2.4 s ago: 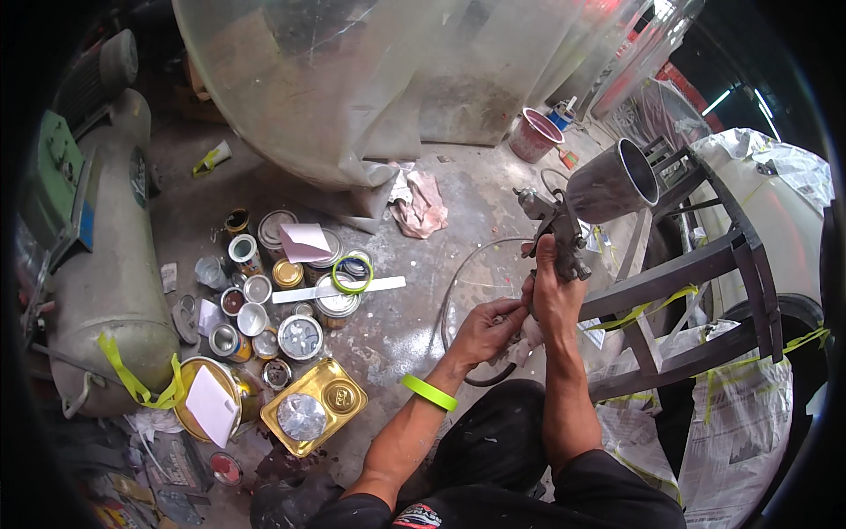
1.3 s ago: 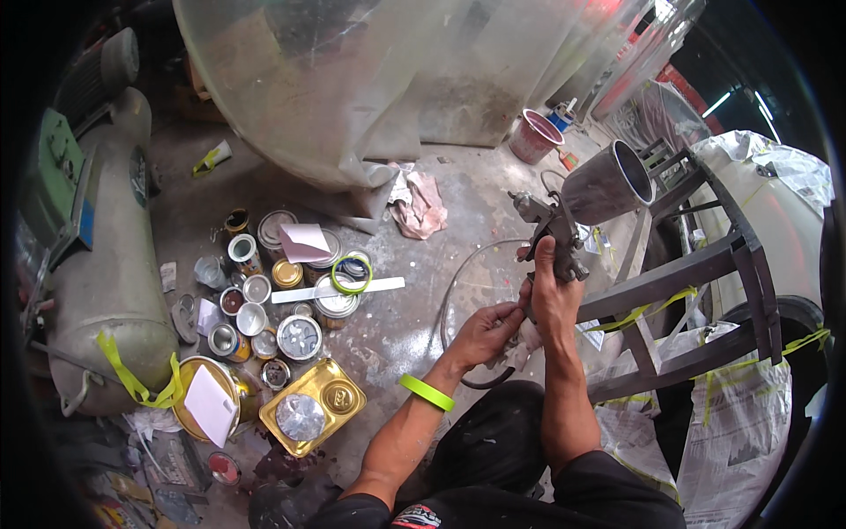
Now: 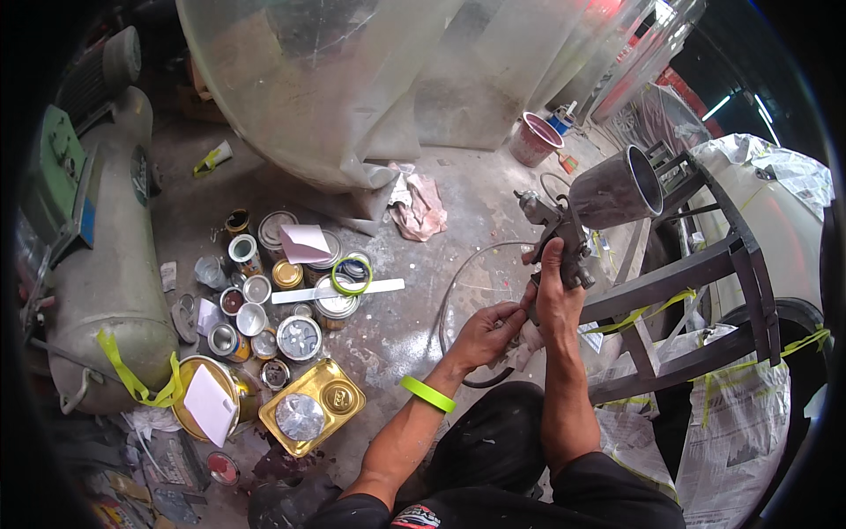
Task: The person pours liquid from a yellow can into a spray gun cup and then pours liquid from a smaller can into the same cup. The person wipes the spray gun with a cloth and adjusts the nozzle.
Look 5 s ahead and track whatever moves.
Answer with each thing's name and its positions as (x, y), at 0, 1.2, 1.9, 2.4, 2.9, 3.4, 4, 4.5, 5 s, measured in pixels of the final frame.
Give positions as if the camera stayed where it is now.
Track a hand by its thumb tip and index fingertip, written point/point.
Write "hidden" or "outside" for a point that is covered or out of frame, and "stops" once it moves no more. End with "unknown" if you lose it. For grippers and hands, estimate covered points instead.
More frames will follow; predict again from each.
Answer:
metal spray gun with cup: (578, 222) (584, 228) (578, 225) (575, 223) (572, 214) (553, 218) (564, 219) stops
long dark air hose: (444, 299) (433, 304) (432, 304) (433, 303) (467, 271) (581, 248) (578, 250) (582, 247) (574, 245)
left hand: (525, 313)/(532, 318) (534, 317)/(538, 317) (530, 314)/(535, 314) (528, 314)/(535, 322) (507, 314)/(514, 316) (507, 309)/(507, 323) (505, 310)/(506, 318) (508, 312)/(509, 322) (507, 314)/(513, 315)
right hand: (555, 239)/(537, 263) (598, 242)/(557, 256) (588, 237)/(549, 256) (584, 240)/(542, 264) (553, 238)/(527, 259) (529, 239)/(511, 259) (550, 247)/(516, 268) (557, 242)/(522, 272) (561, 243)/(525, 271)

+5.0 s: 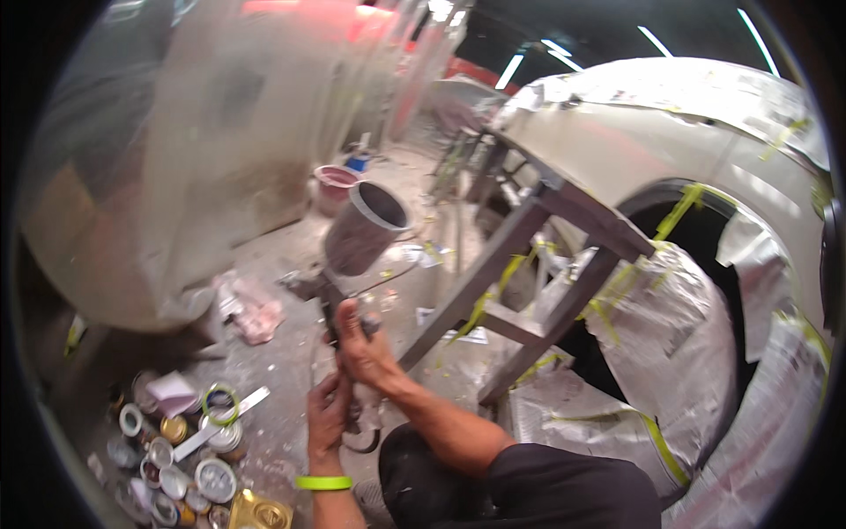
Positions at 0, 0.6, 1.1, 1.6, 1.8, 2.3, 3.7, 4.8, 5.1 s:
long dark air hose: (377, 283) (293, 379) stops
left hand: (349, 377)/(358, 373) (359, 378)/(369, 375) (359, 377)/(369, 370) (356, 376)/(368, 377) (356, 375)/(368, 380) (355, 379)/(367, 367) (360, 376)/(370, 366) stops
right hand: (343, 299)/(334, 336) (362, 293)/(341, 321) (364, 291)/(339, 323) (352, 292)/(329, 318) (362, 291)/(335, 323) (354, 293)/(336, 324) (319, 312)/(332, 333) stops

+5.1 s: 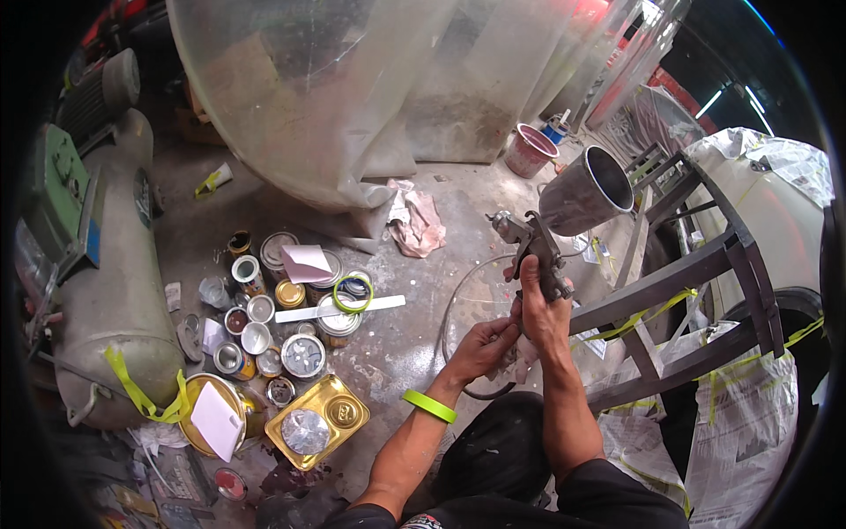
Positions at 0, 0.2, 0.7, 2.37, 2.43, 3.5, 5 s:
metal spray gun with cup: (551, 230) (549, 231) (553, 228) (537, 228) (538, 228) (486, 252) (440, 354)
stained white wiping cloth: hidden hidden hidden hidden hidden (435, 285) (427, 367)
long dark air hose: (449, 304) (448, 304) (447, 304) (461, 293) (461, 292) (549, 265) (496, 287)
left hand: (519, 328)/(529, 329) (515, 327)/(522, 323) (518, 328)/(527, 323) (507, 325)/(516, 334) (506, 325)/(515, 334) (444, 271)/(428, 249) (432, 354)/(413, 341)
right hand: (526, 258)/(515, 274) (528, 250)/(514, 271) (534, 250)/(522, 275) (517, 256)/(511, 276) (515, 256)/(509, 279) (501, 255)/(465, 285) (457, 359)/(432, 375)

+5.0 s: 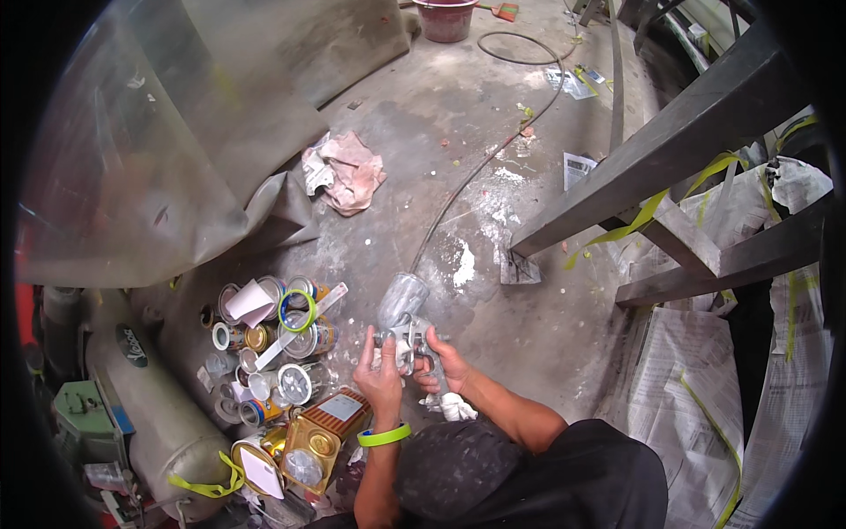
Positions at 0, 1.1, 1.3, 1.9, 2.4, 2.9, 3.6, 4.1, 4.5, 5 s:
metal spray gun with cup: (406, 331) (431, 286) (424, 287) (415, 304) (391, 362) (367, 375) (416, 334) (350, 362) (334, 435) (338, 463)
stained white wiping cloth: (394, 354) (416, 278) (405, 287) (380, 332) (341, 361) (359, 368) (381, 375) (391, 408) (363, 384) (326, 424)
long dark air hose: (443, 212) (423, 206) (422, 207) (422, 206) (438, 214) (425, 225) (440, 197) (387, 227) (328, 299) (302, 391)
left hand: (390, 341)/(371, 329) (409, 264)/(397, 249) (396, 269)/(378, 252) (371, 305)/(370, 290) (331, 346)/(331, 325) (322, 355)/(322, 336) (325, 365)/(308, 351) (370, 385)/(327, 314) (352, 455)/(296, 388) (347, 482)/(304, 427)
right hand: (434, 322)/(407, 357) (455, 269)/(425, 302) (455, 272)/(425, 306) (406, 345)/(401, 342) (366, 427)/(360, 375) (358, 432)/(350, 388) (405, 381)/(394, 353) (413, 422)/(382, 385) (396, 399)/(362, 342) (395, 467)/(346, 444)

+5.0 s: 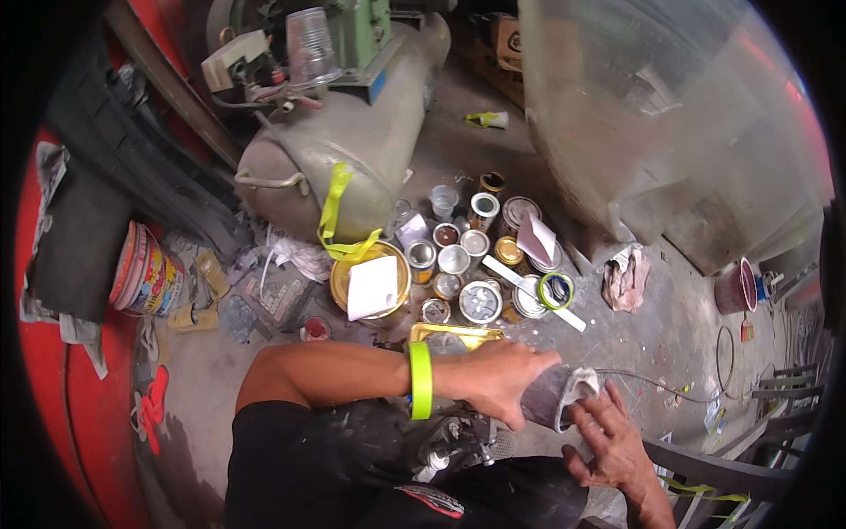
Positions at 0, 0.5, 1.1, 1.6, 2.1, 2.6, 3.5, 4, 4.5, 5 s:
metal spray gun with cup: (535, 407) (542, 409) (544, 427) (537, 394) (533, 402) (547, 429) (548, 403) (542, 416) (554, 436) (558, 395)
stained white wiping cloth: (579, 389) (580, 393) (602, 419) (624, 445) (573, 398) (583, 415) (652, 398) (595, 371) (598, 439) (685, 401)
long dark air hose: (634, 376) (632, 372) (604, 366) (631, 365) (664, 358) (610, 346) (619, 357) (651, 363) (650, 342) (685, 334)
left hand: (515, 422)/(552, 365) (517, 426)/(556, 371) (519, 429)/(549, 391) (520, 415)/(554, 361) (528, 428)/(566, 366) (532, 442)/(570, 388) (532, 422)/(567, 365) (527, 437)/(551, 390) (541, 443)/(584, 388) (560, 410)/(585, 347)
right hand: (563, 453)/(572, 412) (575, 438)/(558, 421) (546, 464)/(540, 435) (606, 471)/(611, 431) (577, 392)/(607, 367) (565, 466)/(559, 452) (642, 416)/(648, 390) (569, 400)/(575, 382) (606, 466)/(617, 451) (658, 439)/(704, 393)

